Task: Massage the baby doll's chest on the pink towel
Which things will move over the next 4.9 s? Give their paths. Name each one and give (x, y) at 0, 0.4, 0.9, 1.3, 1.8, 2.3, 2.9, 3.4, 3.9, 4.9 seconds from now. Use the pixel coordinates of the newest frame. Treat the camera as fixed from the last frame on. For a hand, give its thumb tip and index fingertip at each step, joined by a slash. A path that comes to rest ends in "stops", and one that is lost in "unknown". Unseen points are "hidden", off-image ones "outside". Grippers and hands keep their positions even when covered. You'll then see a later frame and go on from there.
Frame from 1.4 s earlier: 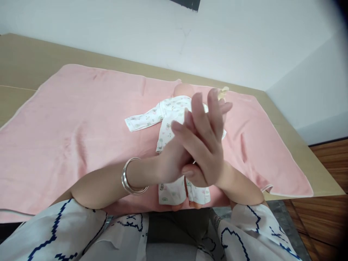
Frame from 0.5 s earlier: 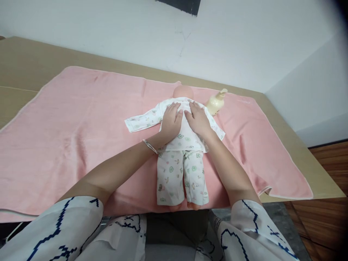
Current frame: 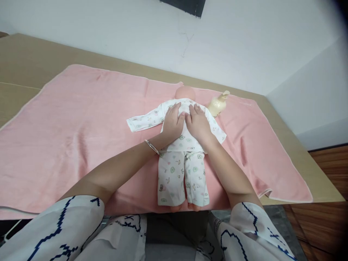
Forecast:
left hand: (184, 111)/(183, 104) (184, 114)/(185, 109) (185, 115)/(184, 106) (185, 113)/(184, 106) (185, 117)/(187, 110) (183, 114)/(185, 106) (183, 113)/(184, 105) stops
right hand: (186, 114)/(187, 105) (192, 110)/(192, 104) (190, 113)/(189, 108) (189, 114)/(187, 112) (189, 113)/(190, 105) (188, 113)/(189, 104) (188, 113)/(189, 104) (191, 109)/(193, 104) (190, 112)/(189, 106) (188, 114)/(189, 108)

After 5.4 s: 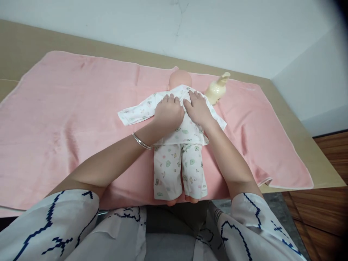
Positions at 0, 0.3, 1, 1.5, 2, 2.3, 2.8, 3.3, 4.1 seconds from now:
left hand: (181, 107)/(178, 98) (180, 101)/(174, 90) (179, 103)/(175, 91) (181, 106)/(175, 95) (180, 106)/(177, 97) (177, 100)/(175, 96) (173, 96)/(174, 92) (170, 97)/(172, 91) (179, 103)/(179, 92)
right hand: (185, 100)/(188, 92) (182, 102)/(181, 96) (184, 99)/(183, 91) (186, 103)/(185, 92) (186, 100)/(185, 92) (181, 103)/(179, 102) (180, 103)/(179, 99) (179, 103)/(174, 94) (185, 97)/(181, 88)

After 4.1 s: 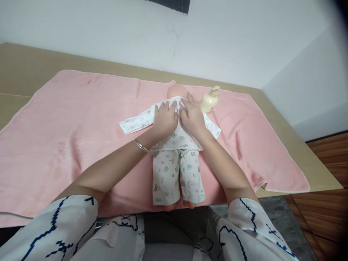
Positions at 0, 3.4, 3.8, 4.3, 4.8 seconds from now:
left hand: (176, 113)/(176, 103) (174, 100)/(175, 95) (173, 106)/(174, 102) stops
right hand: (181, 107)/(178, 100) (174, 114)/(172, 96) (176, 112)/(172, 104) (175, 112)/(173, 103) (177, 111)/(179, 102)

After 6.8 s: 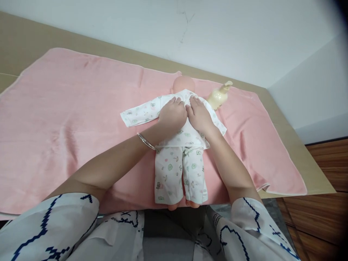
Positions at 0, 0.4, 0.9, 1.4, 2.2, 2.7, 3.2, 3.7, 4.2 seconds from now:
left hand: (184, 109)/(185, 108) (184, 108)/(183, 101) (177, 104)/(178, 105) (179, 103)/(180, 102) (181, 106)/(178, 104) (184, 111)/(183, 108) (183, 115)/(185, 115) (180, 101)/(179, 100) (181, 103)/(180, 104)
right hand: (187, 106)/(189, 98) (188, 105)/(187, 98) (184, 112)/(185, 104) (186, 106)/(187, 97) (187, 108)/(186, 101) (189, 104)/(188, 98) (190, 103)/(185, 104) (187, 110)/(183, 113) (190, 108)/(185, 105)

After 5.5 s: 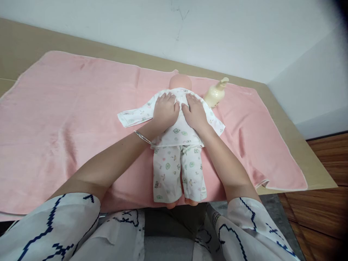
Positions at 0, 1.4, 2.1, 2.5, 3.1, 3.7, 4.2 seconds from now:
left hand: (177, 102)/(177, 96) (181, 111)/(181, 112) (181, 108)/(183, 107) (177, 102)/(178, 95) (176, 102)/(179, 96) (177, 105)/(177, 94) (207, 78)/(213, 75)
right hand: (183, 104)/(185, 95) (187, 104)/(183, 104) (187, 103)/(185, 95) (182, 107)/(179, 97) (183, 103)/(180, 92) (182, 105)/(178, 96) (222, 86)/(233, 63)

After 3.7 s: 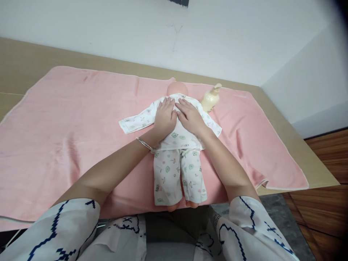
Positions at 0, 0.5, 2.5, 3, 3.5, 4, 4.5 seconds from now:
left hand: (175, 111)/(175, 100) (201, 85)/(207, 82) unknown
right hand: (179, 110)/(175, 103) (216, 91)/(224, 70) unknown

